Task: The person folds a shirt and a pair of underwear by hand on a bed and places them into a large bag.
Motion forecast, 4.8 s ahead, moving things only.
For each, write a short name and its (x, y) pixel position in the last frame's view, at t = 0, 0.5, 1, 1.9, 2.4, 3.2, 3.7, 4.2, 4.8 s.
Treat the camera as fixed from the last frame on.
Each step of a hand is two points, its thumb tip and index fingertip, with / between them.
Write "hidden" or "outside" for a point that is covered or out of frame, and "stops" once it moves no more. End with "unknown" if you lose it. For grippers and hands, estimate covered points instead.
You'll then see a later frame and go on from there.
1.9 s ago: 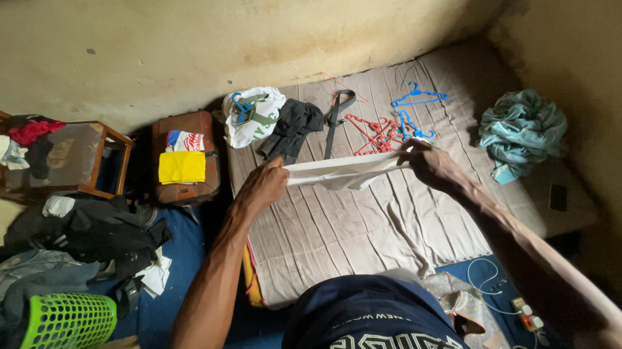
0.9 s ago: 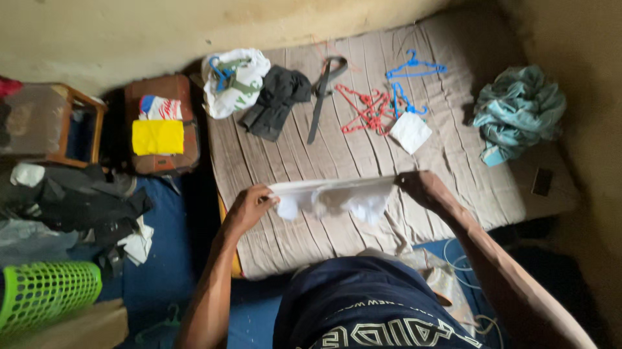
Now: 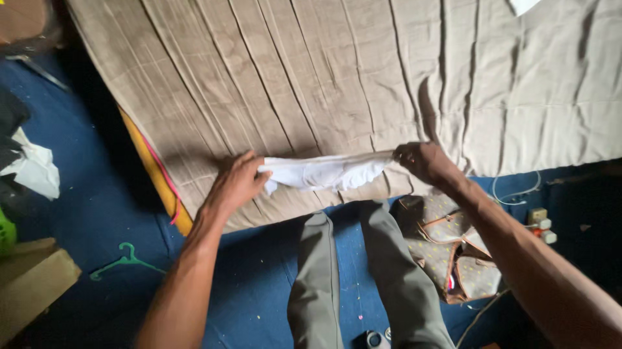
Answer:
white boxer briefs: (327, 172) (325, 124) (323, 110) (325, 112) (317, 113) (319, 106) (302, 100) (299, 103) (291, 99)
left hand: (269, 171)/(264, 161) (276, 96)/(270, 94) (281, 108)/(263, 98) (351, 145)/(343, 142) (358, 101)/(358, 85) (302, 83)/(299, 83) (274, 73)/(272, 73) (276, 96)/(267, 86) (270, 72)/(260, 53)
right hand: (400, 159)/(395, 155) (377, 89)/(378, 92) (376, 101)/(388, 76) (376, 132)/(378, 125) (358, 144)/(358, 134) (318, 145)/(318, 141) (292, 142)/(294, 139) (278, 140)/(274, 132) (317, 70)/(315, 62)

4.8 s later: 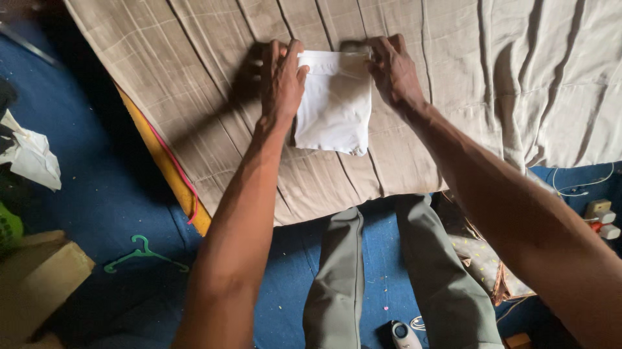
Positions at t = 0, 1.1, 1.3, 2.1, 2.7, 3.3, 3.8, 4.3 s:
white boxer briefs: (333, 102) (332, 102) (336, 100) (337, 142) (336, 137) (336, 134) (334, 131) (329, 134)
left hand: (306, 64)/(295, 38) (302, 67)/(297, 54) (311, 62)/(302, 52) (310, 168)/(309, 160) (302, 114)/(294, 116) (335, 155)/(317, 125) (346, 152)/(344, 131) (350, 149)/(342, 132)
right hand: (370, 62)/(369, 50) (369, 60)/(367, 54) (377, 62)/(379, 56) (371, 171)/(368, 157) (375, 119)/(378, 121) (351, 156)/(351, 124) (378, 133)/(379, 128) (358, 143)/(360, 139)

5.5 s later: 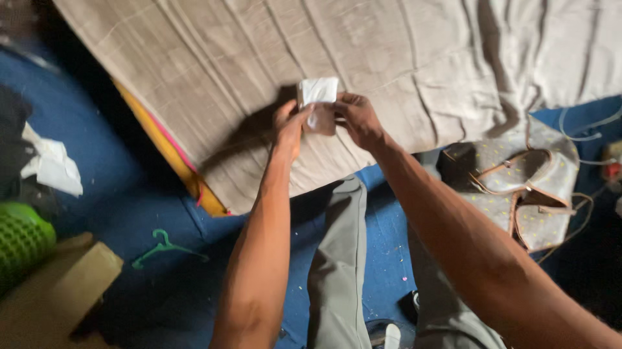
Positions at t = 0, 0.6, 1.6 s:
white boxer briefs: (319, 101) (491, 191) (525, 322)
left hand: (313, 106)/(310, 107) (472, 201)/(461, 182) (494, 271)/(493, 264)
right hand: (328, 102)/(327, 104) (491, 196)/(479, 196) (532, 325)/(523, 315)

